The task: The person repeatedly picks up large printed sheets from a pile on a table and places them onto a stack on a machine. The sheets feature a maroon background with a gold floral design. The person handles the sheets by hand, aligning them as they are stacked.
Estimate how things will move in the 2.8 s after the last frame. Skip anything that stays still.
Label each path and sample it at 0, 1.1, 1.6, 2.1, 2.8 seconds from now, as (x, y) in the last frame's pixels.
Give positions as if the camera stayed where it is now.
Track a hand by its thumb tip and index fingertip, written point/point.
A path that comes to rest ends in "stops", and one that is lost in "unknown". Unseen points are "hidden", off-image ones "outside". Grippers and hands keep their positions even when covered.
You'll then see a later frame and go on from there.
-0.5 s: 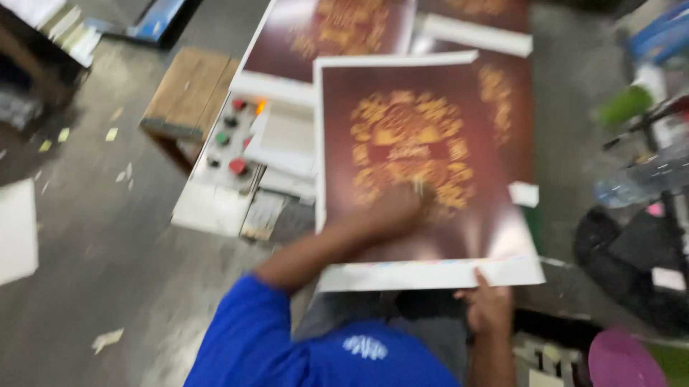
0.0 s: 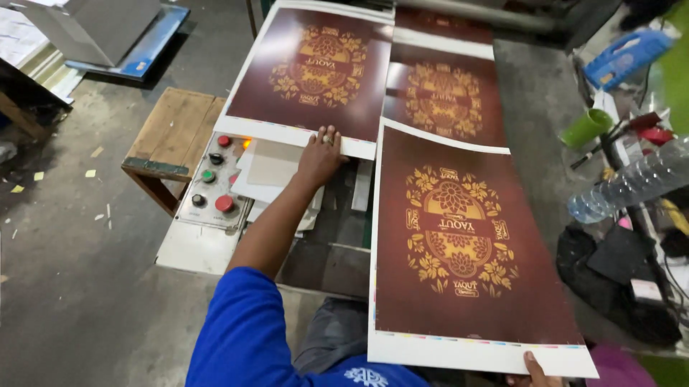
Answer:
maroon sheet with gold floral print: (461, 236) (473, 171) (473, 171) (473, 171) hidden
maroon sheet with gold floral print: (315, 71) (313, 81) (384, 182) (462, 233) (454, 205)
maroon sheet with gold floral print: hidden (314, 89) (314, 89) (314, 89) (325, 122)
left hand: (341, 152)/(336, 130) (314, 139)/(316, 135) (424, 293)/(418, 266) (326, 184)/(329, 157) (325, 191)/(325, 184)
right hand: (525, 353)/(529, 341) (497, 283)/(492, 277) (448, 283)/(439, 273) (526, 347)/(533, 333) (507, 306)/(510, 299)

